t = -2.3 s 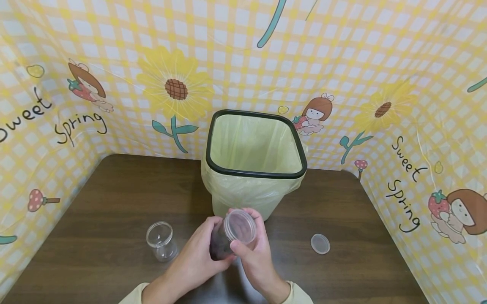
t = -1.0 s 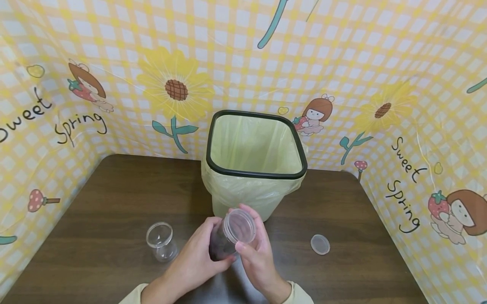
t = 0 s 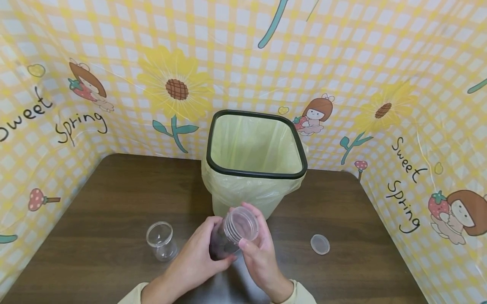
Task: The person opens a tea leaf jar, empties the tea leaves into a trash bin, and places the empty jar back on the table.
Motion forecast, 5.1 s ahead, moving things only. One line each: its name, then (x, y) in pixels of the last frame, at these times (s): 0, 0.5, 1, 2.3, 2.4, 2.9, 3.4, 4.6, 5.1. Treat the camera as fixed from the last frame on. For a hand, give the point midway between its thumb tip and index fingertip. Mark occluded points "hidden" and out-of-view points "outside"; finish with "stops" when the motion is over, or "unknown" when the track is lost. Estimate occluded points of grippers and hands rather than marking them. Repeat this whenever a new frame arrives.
tall clear plastic tea jar: (225, 236) (226, 236) (224, 236) (215, 234) stops
clear plastic screw lid: (243, 224) (246, 222) (254, 221) (294, 222) (297, 221) (305, 220) (309, 220) (291, 239) (291, 243)
left hand: (223, 238) (223, 238) (219, 237) (210, 237) stops
right hand: (233, 219) (236, 218) (244, 215) (284, 216) (287, 214) (295, 212) (297, 217) (280, 237) (280, 241)

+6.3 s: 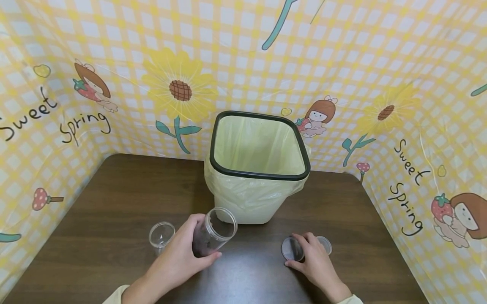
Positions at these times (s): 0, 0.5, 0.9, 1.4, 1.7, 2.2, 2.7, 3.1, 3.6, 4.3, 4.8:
tall clear plastic tea jar: (214, 233) (215, 232) (214, 232) (215, 231) (214, 230) (208, 228) (190, 222) (177, 214) (165, 205) (160, 189) (159, 175)
left hand: (208, 236) (208, 236) (208, 235) (208, 234) (208, 234) (203, 231) (186, 226) (175, 218) (164, 208) (160, 193) (161, 181)
right hand: (281, 247) (281, 247) (280, 247) (284, 234) (290, 226) (300, 211) (304, 196) (303, 181) (298, 171) stops

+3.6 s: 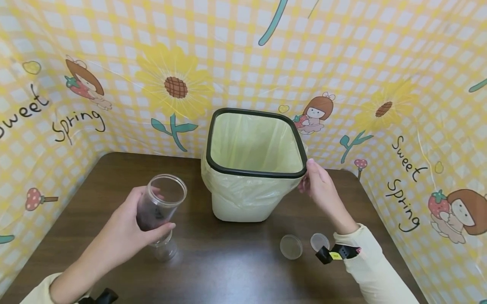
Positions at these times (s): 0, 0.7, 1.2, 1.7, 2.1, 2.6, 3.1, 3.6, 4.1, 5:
tall clear plastic tea jar: (161, 204) (156, 188) (154, 174) (158, 157) (159, 146) (163, 134) (174, 126) (184, 121) (191, 119) (201, 122)
left hand: (160, 208) (156, 193) (156, 180) (158, 168) (157, 157) (161, 146) (167, 134) (172, 129) (176, 121) (186, 113)

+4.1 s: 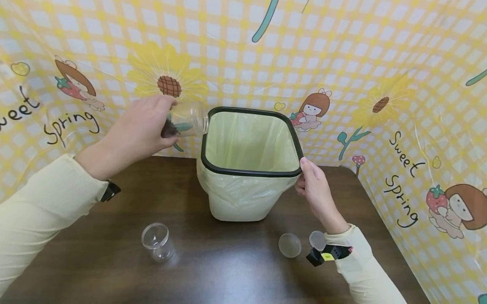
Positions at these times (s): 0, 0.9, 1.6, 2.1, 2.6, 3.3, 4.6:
tall clear plastic tea jar: (185, 119) (195, 121) (202, 120) (204, 120) (205, 121) (206, 121) (209, 123)
left hand: (169, 121) (179, 112) (188, 107) (191, 107) (192, 106) (194, 108) (199, 112)

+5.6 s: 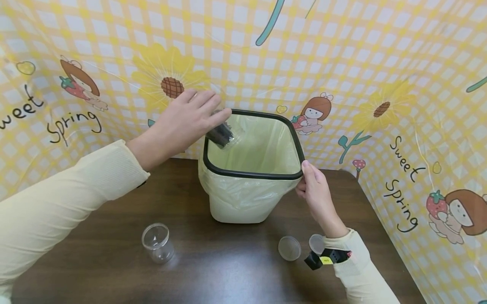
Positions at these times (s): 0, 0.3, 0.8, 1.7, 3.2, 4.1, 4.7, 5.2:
tall clear plastic tea jar: (217, 123) (219, 122) (219, 122) (223, 120) (219, 119) (214, 111) (201, 111) (184, 114)
left hand: (207, 112) (211, 112) (211, 112) (209, 106) (203, 104) (198, 108) (186, 113) (173, 120)

